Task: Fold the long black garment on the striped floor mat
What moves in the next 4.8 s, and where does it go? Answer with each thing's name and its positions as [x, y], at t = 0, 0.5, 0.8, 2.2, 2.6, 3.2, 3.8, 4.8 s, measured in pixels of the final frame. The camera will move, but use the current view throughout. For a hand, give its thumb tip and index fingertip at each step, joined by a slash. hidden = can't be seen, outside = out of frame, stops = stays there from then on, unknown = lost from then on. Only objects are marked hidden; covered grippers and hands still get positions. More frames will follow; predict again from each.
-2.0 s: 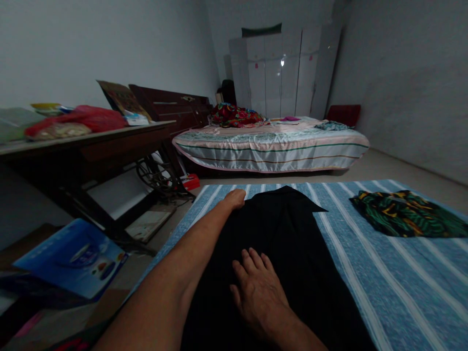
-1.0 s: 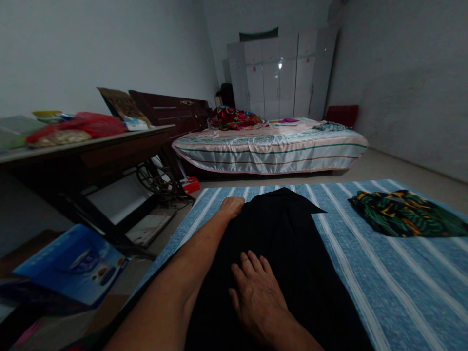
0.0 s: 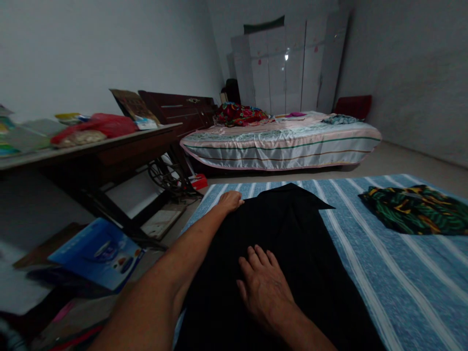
long black garment: [282, 255] [284, 260] [284, 262] [273, 299] [267, 319] outside outside outside
left hand: [243, 202]/[239, 203] [247, 211]/[252, 211] [247, 210]/[252, 209] outside/[112, 323] unknown
right hand: [239, 279]/[239, 260] [240, 282]/[240, 256] [240, 282]/[241, 256] [246, 289]/[245, 265] [250, 292]/[251, 268] [249, 293]/[250, 270] outside/[127, 267] outside/[8, 257]

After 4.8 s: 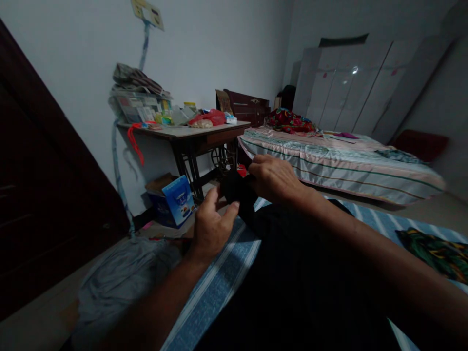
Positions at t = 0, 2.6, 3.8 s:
long black garment: [307, 283] [306, 248] [306, 253]
left hand: [238, 203]/[231, 186] [213, 219]/[208, 217] [182, 223]/[175, 231]
right hand: [251, 177]/[253, 178] [235, 209]/[237, 212] [269, 219]/[268, 216]

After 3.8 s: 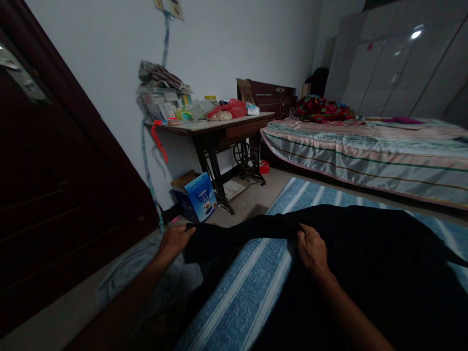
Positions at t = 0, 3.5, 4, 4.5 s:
long black garment: [358, 288] [339, 262] [343, 266] [345, 272]

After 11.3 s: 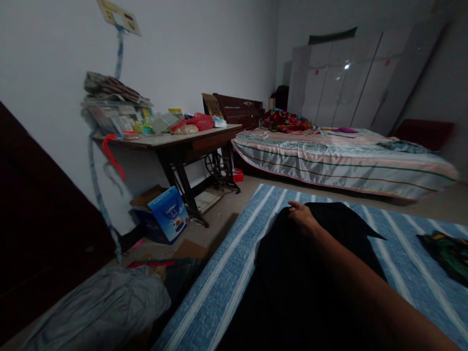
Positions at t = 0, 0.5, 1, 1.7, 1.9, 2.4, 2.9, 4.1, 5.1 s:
long black garment: [307, 288] [311, 275] [312, 277] [311, 279] [310, 278] [311, 279] [308, 282] [322, 331] [350, 311]

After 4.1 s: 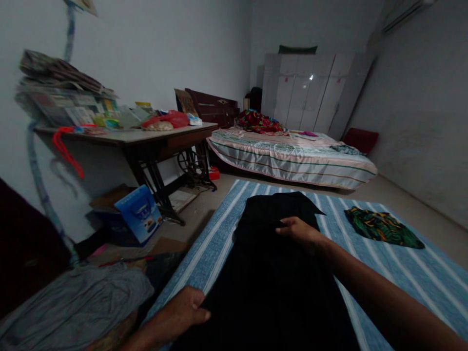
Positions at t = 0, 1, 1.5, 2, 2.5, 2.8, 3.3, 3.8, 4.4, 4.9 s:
long black garment: [278, 273] [298, 264] [310, 274] [313, 286] [316, 299] [316, 299] [316, 299] [317, 299] [321, 307] [320, 304]
right hand: [274, 232]/[276, 231] [365, 210]/[362, 212] unknown

